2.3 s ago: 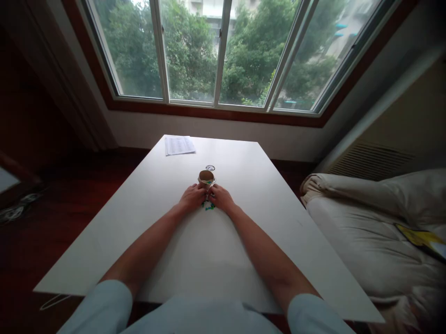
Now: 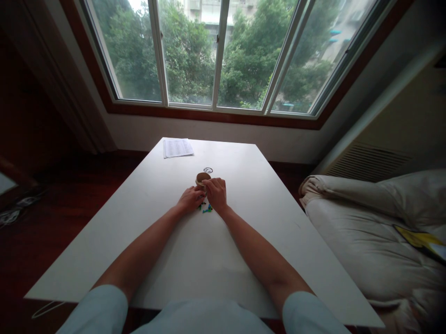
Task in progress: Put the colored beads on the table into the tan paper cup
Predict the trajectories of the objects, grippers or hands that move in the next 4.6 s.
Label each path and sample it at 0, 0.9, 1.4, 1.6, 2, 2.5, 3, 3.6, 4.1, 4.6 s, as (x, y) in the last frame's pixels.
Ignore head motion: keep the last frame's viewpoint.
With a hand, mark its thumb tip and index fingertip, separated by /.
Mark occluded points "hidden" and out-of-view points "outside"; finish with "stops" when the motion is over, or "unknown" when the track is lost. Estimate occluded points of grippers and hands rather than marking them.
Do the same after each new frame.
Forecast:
left hand: (203, 199)/(205, 197) (202, 198)/(205, 197) (203, 198)/(205, 198) (203, 197)/(205, 197) (195, 189)/(196, 189) (192, 186)/(190, 182) (196, 188)/(195, 184) (197, 190)/(198, 188) stops

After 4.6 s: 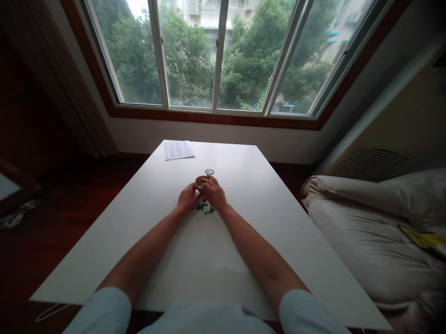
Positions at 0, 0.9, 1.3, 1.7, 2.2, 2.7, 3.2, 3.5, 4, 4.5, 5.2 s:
right hand: (202, 189)/(201, 190) (201, 188)/(201, 191) (201, 189)/(202, 192) (199, 189)/(202, 192) (198, 191)/(200, 193) (201, 190)/(201, 191) (200, 189)/(200, 191) (201, 188)/(200, 185) (204, 188)/(201, 187) (209, 187)/(204, 187) (220, 178)/(218, 175)

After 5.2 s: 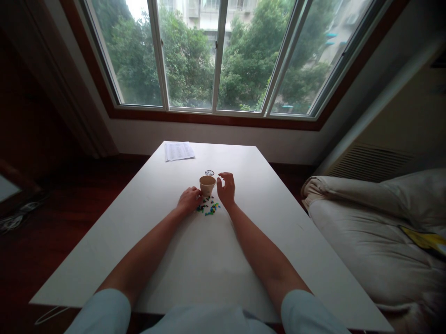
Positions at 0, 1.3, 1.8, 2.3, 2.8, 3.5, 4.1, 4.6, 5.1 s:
left hand: (202, 197)/(202, 197) (199, 195)/(200, 197) (199, 196)/(200, 197) (200, 196)/(201, 197) (200, 196)/(201, 197) (200, 196)/(201, 198) (205, 203)/(203, 199) stops
right hand: (220, 179)/(218, 176) (210, 206)/(208, 206) (209, 204)/(208, 203) (204, 189)/(201, 190) (207, 187)/(203, 178) (211, 187)/(206, 184) (214, 190)/(212, 190) (211, 205)/(212, 201) (212, 206)/(210, 204)

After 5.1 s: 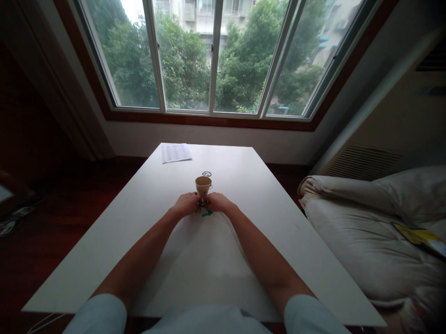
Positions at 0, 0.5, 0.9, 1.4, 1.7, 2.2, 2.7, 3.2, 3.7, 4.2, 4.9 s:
right hand: (208, 207)/(207, 205) (209, 209)/(208, 205) (209, 207)/(208, 206) (209, 204)/(207, 203) (207, 198)/(205, 199) (207, 189)/(205, 191) (207, 188)/(205, 190) (204, 189)/(204, 191) (205, 189)/(203, 190) (205, 188)/(204, 189) (209, 186)/(204, 184)

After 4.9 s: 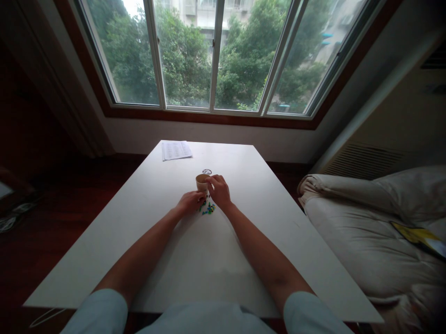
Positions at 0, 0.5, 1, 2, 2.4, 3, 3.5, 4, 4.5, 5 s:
right hand: (210, 183)/(205, 181) (206, 186)/(203, 182) (207, 185)/(205, 183) (211, 183)/(208, 181) (220, 182)/(217, 182) (219, 184)/(217, 186) (218, 185)/(217, 187) (216, 186)/(215, 188) stops

